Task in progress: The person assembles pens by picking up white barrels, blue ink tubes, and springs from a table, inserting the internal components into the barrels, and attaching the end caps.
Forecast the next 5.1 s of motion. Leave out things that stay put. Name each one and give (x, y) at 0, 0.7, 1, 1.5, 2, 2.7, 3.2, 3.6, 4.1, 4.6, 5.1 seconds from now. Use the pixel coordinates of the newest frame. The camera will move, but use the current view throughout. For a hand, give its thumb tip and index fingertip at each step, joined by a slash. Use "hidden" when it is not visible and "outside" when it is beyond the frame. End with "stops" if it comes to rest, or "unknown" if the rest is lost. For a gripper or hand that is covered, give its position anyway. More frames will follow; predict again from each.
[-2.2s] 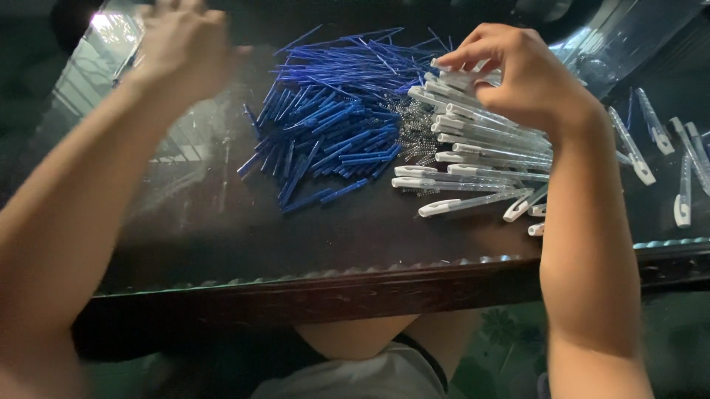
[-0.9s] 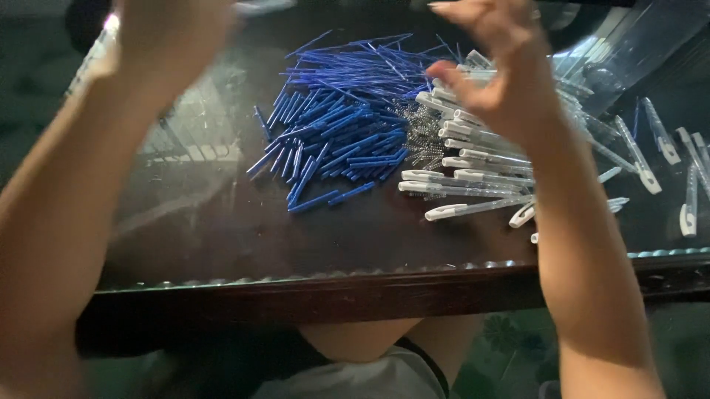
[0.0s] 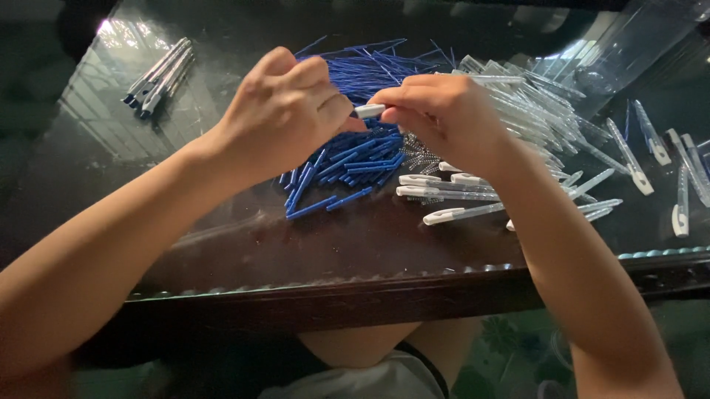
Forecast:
clear pen with white clip: (375, 110) (433, 89) (438, 90) (462, 97) hidden hidden hidden hidden hidden hidden hidden
clear pen with white clip: hidden hidden hidden hidden (177, 70) (209, 72) (369, 103) (382, 99) (388, 105) (440, 65) (432, 86)
left hand: (368, 124)/(325, 118) (342, 131)/(314, 109) (346, 91)/(350, 89) (297, 55)/(279, 37) (163, 78)/(157, 80) (208, 57)/(184, 79) (369, 97)/(350, 116) (342, 67)/(340, 70) (355, 105)/(332, 121) (303, 90)/(289, 113) (338, 88)/(340, 84)
right hand: (386, 117)/(374, 105) (435, 95)/(391, 80) (427, 99)/(395, 90) (453, 106)/(443, 98) (476, 88)/(451, 64) (456, 75)/(447, 46) (379, 117)/(342, 66) (396, 103)/(376, 94) (387, 114)/(367, 98) (469, 78)/(417, 53) (424, 101)/(398, 85)

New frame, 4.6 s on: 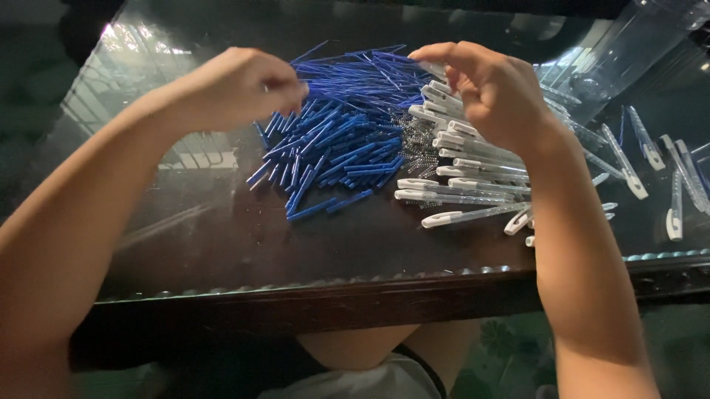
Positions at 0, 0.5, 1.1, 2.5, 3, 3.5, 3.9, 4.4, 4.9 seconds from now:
clear pen with white clip: (442, 72) (434, 92) (472, 93) hidden hidden hidden hidden hidden hidden
clear pen with white clip: (213, 88) (213, 88) hidden (393, 109) (385, 107) (424, 102) (452, 98) (476, 84) hidden
clear pen with white clip: (204, 93) (204, 93) (204, 93) (204, 93) (204, 93) (204, 93) (204, 93) (204, 93) (237, 61)
left hand: (307, 95)/(292, 117) (340, 93)/(343, 90) (274, 78)/(244, 58) (361, 98)/(360, 96) (347, 110)/(343, 118) (349, 123)/(339, 90) (307, 74)/(308, 67) (260, 95)/(221, 71) (192, 81)/(200, 80)
right hand: (470, 85)/(418, 60) (425, 107)/(400, 91) (468, 104)/(452, 97) (392, 110)/(373, 104) (400, 107)/(368, 95) (434, 104)/(389, 94) (456, 101)/(421, 95) (468, 89)/(454, 81) (466, 76)/(454, 38)

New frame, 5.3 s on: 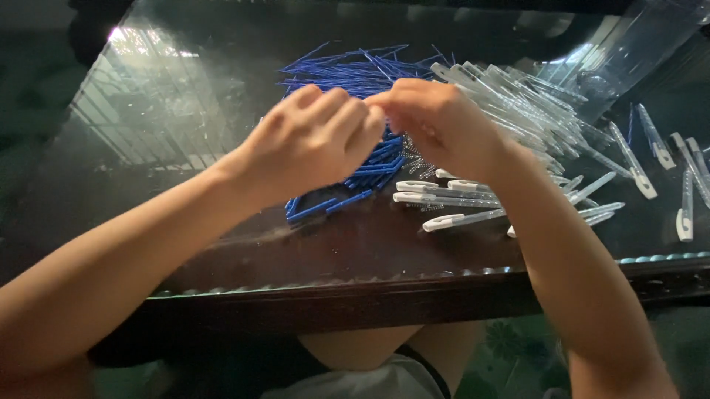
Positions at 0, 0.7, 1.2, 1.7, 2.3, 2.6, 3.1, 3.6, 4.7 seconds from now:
clear pen with white clip: (277, 81) (371, 119) (372, 116) (434, 101) (451, 107) (464, 96) hidden hidden hidden
clear pen with white clip: hidden hidden hidden hidden hidden hidden (485, 49) (428, 119) (417, 114)
left hand: (371, 106)/(358, 115) (351, 121)/(324, 141) (345, 102)/(326, 146) (339, 134)/(315, 117) (298, 73)/(302, 68) (306, 85)/(295, 64) (327, 90)/(279, 100) (336, 108)/(330, 90) (373, 110)/(371, 107)
right hand: (392, 115)/(364, 102) (404, 125)/(349, 107) (386, 123)/(354, 108) (437, 100)/(392, 89) (445, 119)/(420, 104) (461, 108)/(442, 95) (492, 53)/(468, 42) (410, 136)/(423, 133) (400, 127)/(372, 103)

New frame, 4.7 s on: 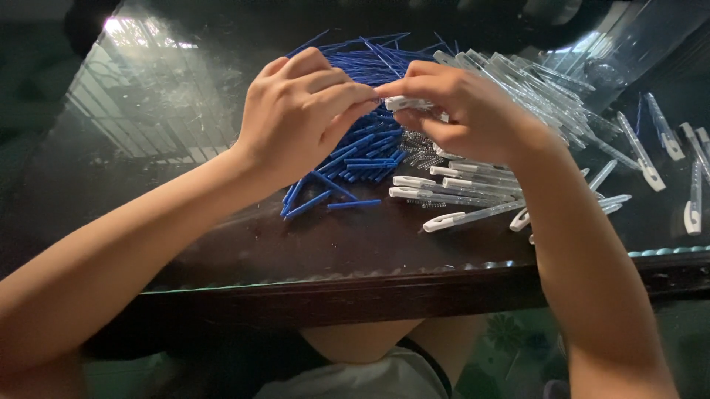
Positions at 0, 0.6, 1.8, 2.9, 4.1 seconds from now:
clear pen with white clip: (419, 105) (418, 100) (458, 48) (447, 77) (450, 75)
left hand: (374, 101)/(371, 98) (373, 97)/(370, 98) (325, 81)/(330, 82) (336, 117)/(322, 107) (344, 87)/(358, 72)
right hand: (401, 119)/(373, 94) (401, 113)/(374, 86) (453, 53)/(440, 7) (426, 84)/(424, 83) (430, 82)/(430, 86)

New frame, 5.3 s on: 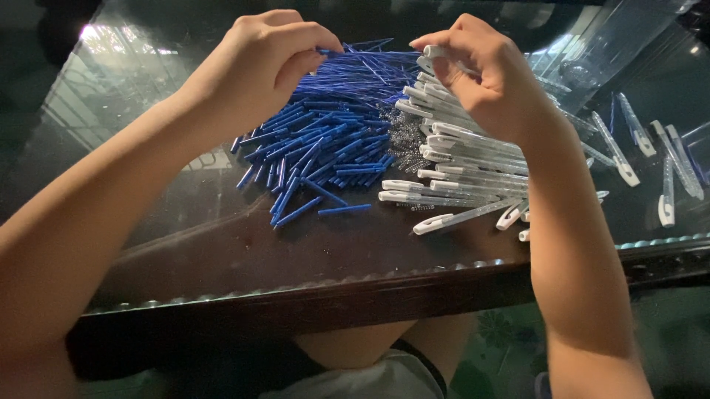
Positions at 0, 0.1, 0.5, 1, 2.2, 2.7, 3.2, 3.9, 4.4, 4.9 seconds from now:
clear pen with white clip: (453, 61) (450, 63) (420, 76) (407, 77) (408, 92) (220, 90) (257, 84) stops
clear pen with white clip: hidden hidden hidden hidden hidden hidden (444, 79) (436, 89) (434, 83) (443, 61)
thin blue ink tube: (333, 50) (333, 51) (342, 49) (415, 80) (402, 91) hidden hidden hidden hidden hidden
left hand: (313, 51)/(336, 45) (314, 53)/(337, 48) (335, 64)/(340, 42) (320, 86)/(354, 41) (353, 67)/(347, 68) (194, 100)/(175, 90) (365, 114)/(384, 105) (397, 82)/(395, 79) (419, 82)/(409, 70) (416, 49)/(428, 36)
right hand: (444, 66)/(419, 57) (438, 68)/(415, 51) (393, 86)/(392, 62) (390, 93)/(392, 67) (382, 105)/(379, 60) (434, 103)/(442, 86) (435, 86)/(441, 84) (432, 88)/(426, 93) (422, 85)/(419, 88) (432, 63)/(428, 59)

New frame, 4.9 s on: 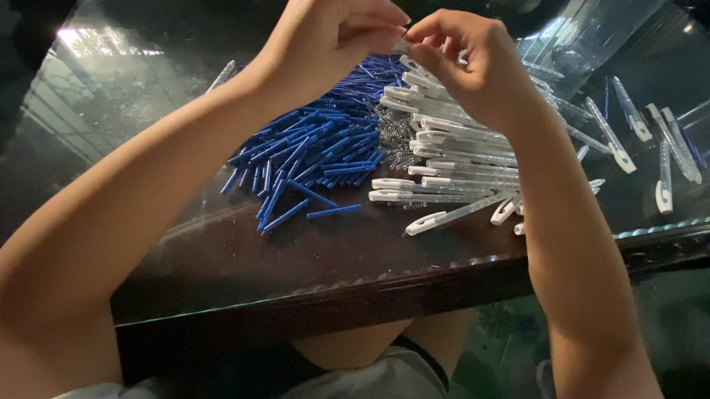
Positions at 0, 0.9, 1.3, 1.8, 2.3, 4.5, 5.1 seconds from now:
clear pen with white clip: (422, 51) (429, 49) (432, 61) (430, 71) (432, 68) (430, 57) (435, 35)
left hand: (393, 40)/(404, 25) (312, 60)/(312, 58) (379, 84)/(362, 64) (314, 114)/(312, 112) (341, 89)/(343, 78) unknown
right hand: (410, 54)/(407, 49) (400, 63)/(412, 62) (406, 73)/(401, 77) (409, 85)/(426, 98) (409, 82)/(420, 94) (416, 69)/(397, 29) (413, 41)/(414, 26)

